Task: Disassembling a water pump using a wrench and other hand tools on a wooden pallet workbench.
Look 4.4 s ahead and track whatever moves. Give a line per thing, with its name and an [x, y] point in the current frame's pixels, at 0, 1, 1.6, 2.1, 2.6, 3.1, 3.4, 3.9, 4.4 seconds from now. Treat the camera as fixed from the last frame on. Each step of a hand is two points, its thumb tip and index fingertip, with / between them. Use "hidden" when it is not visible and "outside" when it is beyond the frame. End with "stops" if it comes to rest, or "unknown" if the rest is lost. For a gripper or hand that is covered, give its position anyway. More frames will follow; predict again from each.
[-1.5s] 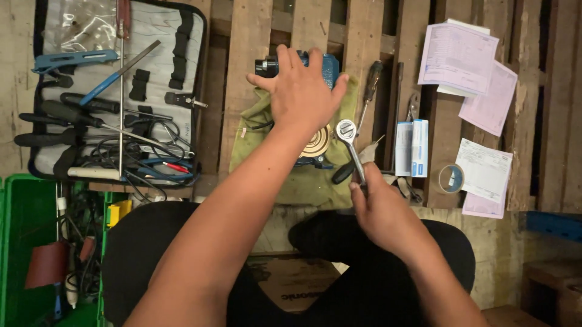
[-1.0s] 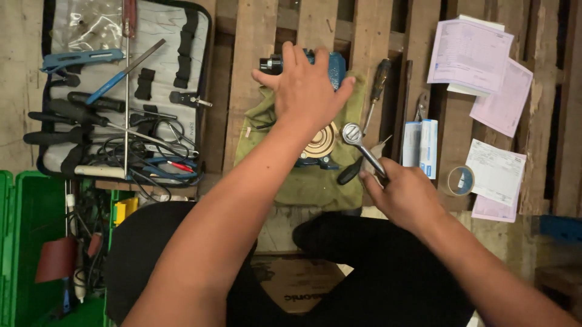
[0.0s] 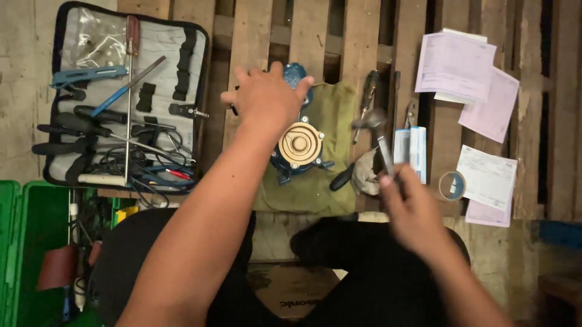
ratchet wrench: [386, 154] [308, 199] [325, 190] [354, 154] [360, 161] [360, 177] [353, 178] [343, 182] [371, 158]
blue water pump: [295, 120] [292, 120] [292, 118] [300, 122] [293, 133] [298, 132] [302, 143] [299, 137] [299, 130]
left hand: [309, 75]/[276, 74] [324, 95]/[278, 63] [316, 91]/[285, 65] [331, 101]/[310, 74] [287, 125]/[278, 101] [292, 182]/[277, 163] [297, 197]/[286, 166] [294, 183]/[297, 166] [295, 171]/[298, 164]
right hand: [384, 180]/[380, 184] [295, 218]/[301, 229] [324, 213]/[334, 208] [353, 150]/[351, 137] [367, 184]/[359, 179] [363, 199]/[365, 182] [356, 204]/[356, 185] [337, 207]/[341, 191] [377, 173]/[374, 157]

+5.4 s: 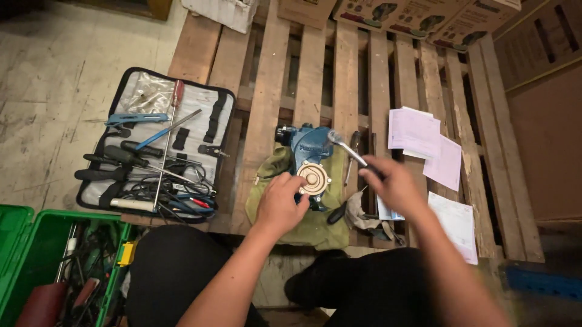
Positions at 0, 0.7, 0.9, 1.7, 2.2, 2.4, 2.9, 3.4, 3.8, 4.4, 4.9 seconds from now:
ratchet wrench: [356, 156] [324, 182] [317, 181] [332, 179] [345, 163] [338, 140] [324, 133] [343, 180] [330, 186] [324, 134] [330, 132]
left hand: [306, 197]/[305, 186] [305, 196]/[302, 191] [304, 196]/[301, 192] [328, 204]/[283, 156] [323, 199]/[300, 164] stops
right hand: [364, 178]/[360, 163] [318, 203]/[325, 190] [309, 202]/[318, 191] [338, 205]/[336, 178] [356, 184]/[345, 166] [357, 133]/[343, 130] [338, 153]/[331, 134] [344, 195]/[346, 193] [329, 205]/[339, 196] [327, 123]/[320, 110] [337, 133]/[326, 120]

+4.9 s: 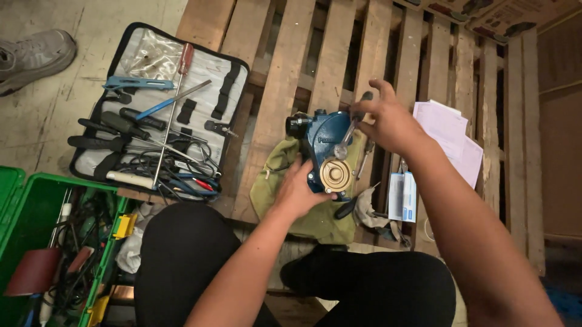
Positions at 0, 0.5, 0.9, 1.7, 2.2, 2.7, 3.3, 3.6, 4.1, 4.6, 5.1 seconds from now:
ratchet wrench: [353, 125] [346, 119] [352, 119] [340, 109] [338, 114] [357, 123] [302, 175] [351, 190] [376, 199] [345, 228] [369, 214]
left hand: [338, 199]/[318, 159] [338, 199]/[319, 158] [336, 197]/[317, 157] [333, 199]/[317, 158] [334, 199]/[317, 159] [333, 198]/[317, 159] [311, 169]/[306, 153] [333, 196]/[316, 160] [335, 196]/[316, 155] [332, 194]/[317, 162] [333, 199]/[318, 162]
right hand: [361, 128]/[351, 111] [337, 120]/[354, 92] [343, 111]/[357, 96] [333, 94]/[343, 97] [327, 98]/[339, 101] [355, 104]/[363, 111] [293, 203]/[275, 185] [357, 227]/[343, 218] [380, 229]/[387, 204] [344, 255]/[353, 230] [375, 232]/[372, 207]

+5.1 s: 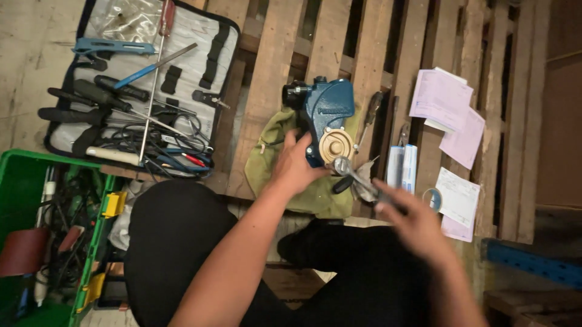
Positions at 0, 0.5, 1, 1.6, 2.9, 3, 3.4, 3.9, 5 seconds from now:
ratchet wrench: [371, 189] [366, 127] [373, 178] [367, 184] [353, 200] [351, 200] [361, 193] [357, 133] [331, 199]
right hand: [377, 208]/[375, 182] [388, 105]/[389, 107] [402, 193]/[392, 193] [394, 205]/[389, 195] [360, 232]/[363, 213] [356, 234]/[362, 215] [374, 224]/[375, 199] [361, 101]/[362, 97] [287, 247]/[272, 240]

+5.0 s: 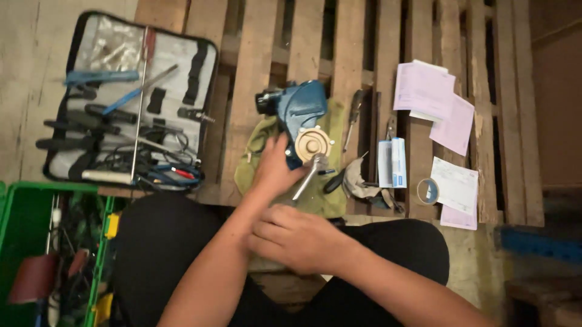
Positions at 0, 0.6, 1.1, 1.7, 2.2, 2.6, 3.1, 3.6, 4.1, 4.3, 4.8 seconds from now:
ratchet wrench: [299, 192] [358, 161] [387, 146] [373, 119] [352, 134] [348, 136] [358, 124] stops
right hand: [263, 242]/[248, 237] [353, 186]/[331, 164] [401, 139]/[413, 144] [379, 133]/[392, 138] [355, 151]/[365, 153] [350, 155]/[356, 152] [338, 139]/[341, 134] [332, 144]/[334, 143] [334, 145]/[335, 143] [331, 144]/[339, 146] [329, 144]/[342, 143]

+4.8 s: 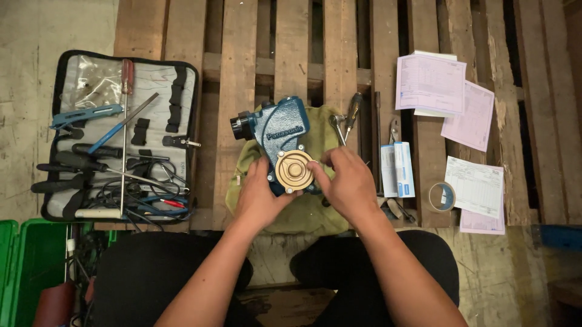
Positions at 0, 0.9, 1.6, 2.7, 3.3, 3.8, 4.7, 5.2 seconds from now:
ratchet wrench: [342, 139] [342, 139] [342, 139] [345, 145] [347, 151] stops
left hand: [300, 196]/[271, 158] [271, 195]/[262, 175] [285, 155]/[282, 153] [279, 162]/[280, 151] [278, 166]/[279, 151] [328, 248]/[324, 255] [148, 251]/[143, 228] [197, 286]/[150, 247]
right hand: [311, 166]/[325, 163] [312, 165]/[320, 165] [312, 166]/[319, 166] [348, 158]/[356, 148] [463, 169]/[461, 168] [411, 144]/[409, 151] [430, 221]/[431, 218] [399, 315]/[425, 283]

